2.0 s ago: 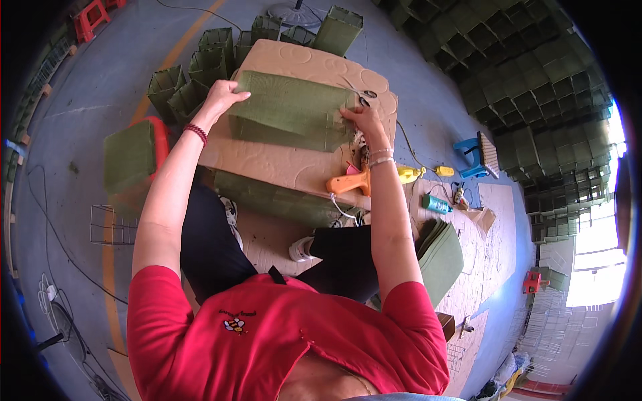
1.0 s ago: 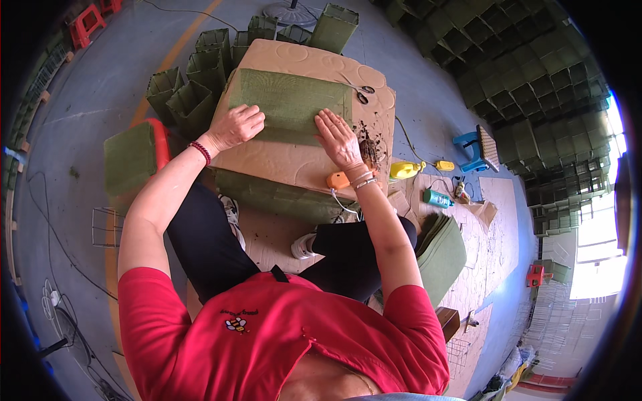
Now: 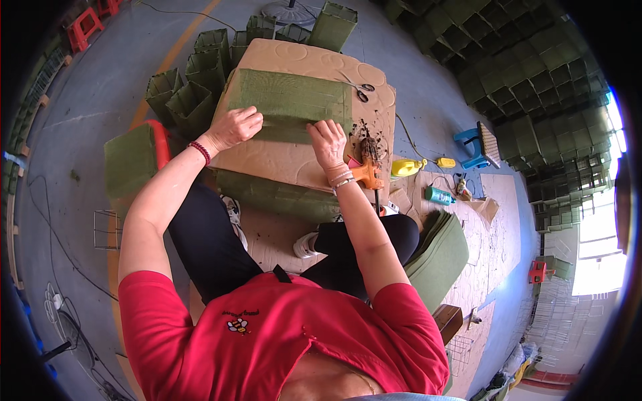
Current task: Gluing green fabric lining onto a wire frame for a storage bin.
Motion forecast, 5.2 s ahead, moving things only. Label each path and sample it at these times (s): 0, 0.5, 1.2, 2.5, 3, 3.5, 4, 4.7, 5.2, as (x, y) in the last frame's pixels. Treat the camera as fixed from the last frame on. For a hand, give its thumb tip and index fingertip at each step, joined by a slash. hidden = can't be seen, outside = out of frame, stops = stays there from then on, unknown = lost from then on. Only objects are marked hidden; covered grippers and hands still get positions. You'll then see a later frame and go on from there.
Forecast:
left hand: (252, 127)/(256, 123) (236, 124)/(242, 117) (239, 124)/(243, 119) (296, 126)/(312, 95) (293, 126)/(310, 94) (290, 124)/(312, 99) (295, 123)/(316, 104) (293, 123)/(315, 103) (282, 110)/(312, 98)

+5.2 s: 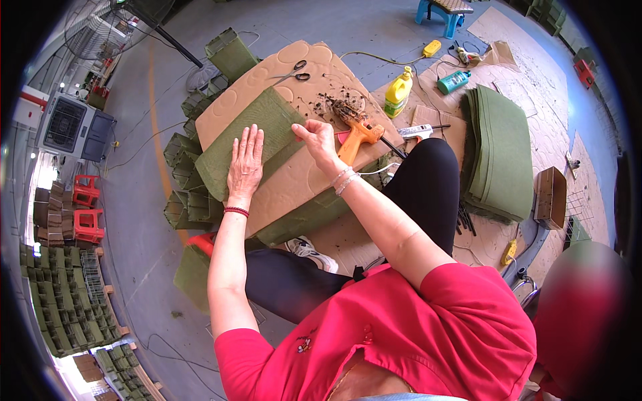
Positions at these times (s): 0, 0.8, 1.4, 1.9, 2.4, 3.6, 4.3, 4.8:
orange hot glue gun: (357, 129) (357, 129) (357, 129) (358, 130) (370, 100) (296, 175) (302, 171) (306, 168)
left hand: (252, 157)/(259, 129) (262, 165)/(269, 148) (261, 160)/(271, 144) (261, 160)/(269, 144) (263, 156)/(265, 141) (243, 142)/(248, 139) stops
right hand: (293, 127)/(299, 137) (295, 127)/(296, 135) (307, 125)/(309, 134) (340, 148)/(362, 151) (364, 123)/(364, 115) (300, 193)/(296, 181) (305, 190)/(301, 176) (307, 186)/(308, 174)

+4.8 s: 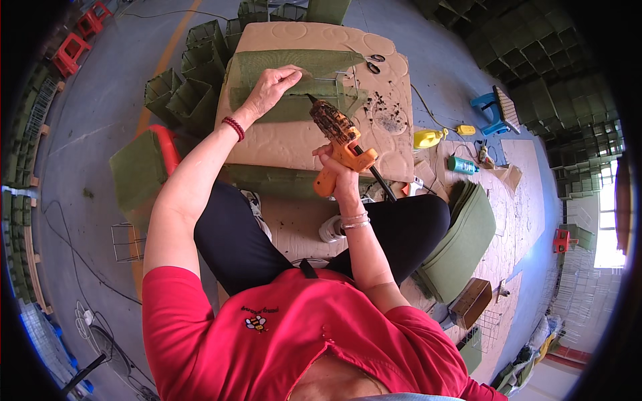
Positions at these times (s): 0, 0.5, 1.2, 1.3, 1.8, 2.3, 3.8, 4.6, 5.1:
orange hot glue gun: (341, 142) (339, 143) (339, 142) (335, 141) (345, 143) (353, 145) (373, 149) (350, 145) (356, 146)
right hand: (322, 157)/(329, 147) (321, 158)/(327, 148) (320, 157)/(327, 147) (316, 157)/(321, 146) (326, 157)/(333, 147) (332, 157)/(339, 149) (353, 158)/(360, 148) (329, 157)/(337, 147) (335, 158)/(342, 148)

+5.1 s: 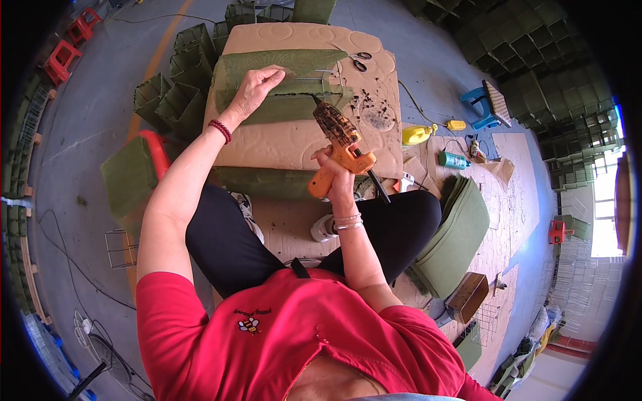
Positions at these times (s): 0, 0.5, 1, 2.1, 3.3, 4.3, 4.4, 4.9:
orange hot glue gun: (342, 143) (340, 143) (336, 143) (356, 144) (349, 145) (352, 145) (353, 145) (344, 143)
right hand: (321, 157)/(329, 147) (320, 156)/(327, 147) (315, 157)/(322, 146) (336, 156)/(343, 145) (329, 156)/(337, 146) unknown

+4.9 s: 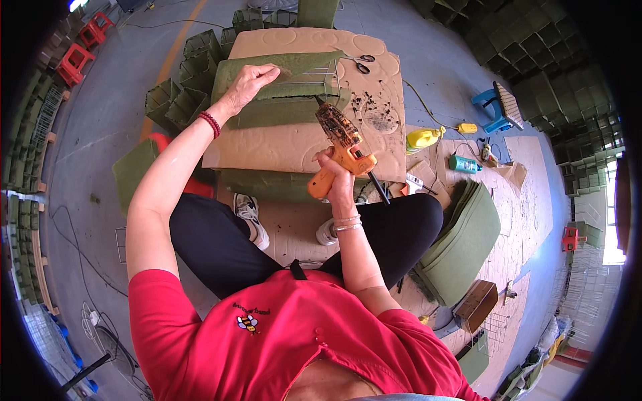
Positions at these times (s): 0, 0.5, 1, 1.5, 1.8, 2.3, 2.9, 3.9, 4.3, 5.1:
orange hot glue gun: (343, 145) (323, 143) (305, 139) (288, 139) (274, 140) (266, 140) (272, 141) (281, 143) (285, 143) (291, 145)
left hand: (279, 70)/(276, 81) (278, 72)/(282, 74) (277, 68)/(283, 68) (273, 63)/(279, 64) (268, 61)/(274, 60) stops
right hand: (323, 158)/(329, 149) (305, 158)/(310, 150) (289, 158)/(293, 148) (270, 159)/(274, 148) (256, 161)/(259, 151) (246, 162)/(249, 152) (252, 161)/(254, 154) (261, 160)/(262, 153) (263, 161)/(266, 154) (271, 161)/(275, 154)

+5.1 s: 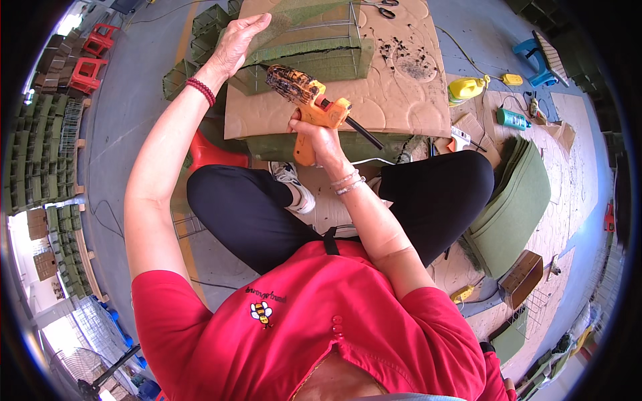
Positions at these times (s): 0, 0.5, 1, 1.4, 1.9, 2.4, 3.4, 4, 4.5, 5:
orange hot glue gun: (310, 103) (316, 102) (320, 102) (324, 101) (333, 103) (400, 108) (421, 85) stops
left hand: (266, 19)/(276, 15) (268, 20)/(277, 16) (268, 19)/(277, 15) (268, 19)/(276, 15) (270, 21)/(278, 17) (283, 37)/(289, 34) (301, 60)/(307, 48) (302, 72)/(310, 57) (305, 76)/(313, 64) (300, 80)/(312, 66)
right hand: (293, 124)/(296, 116) (299, 122)/(301, 114) (304, 123)/(307, 113) (306, 123)/(310, 112) (316, 124)/(318, 112) (385, 122)/(383, 113) (401, 55)/(389, 72) (368, 54)/(371, 57) (372, 57)/(372, 62) (371, 60)/(370, 63)

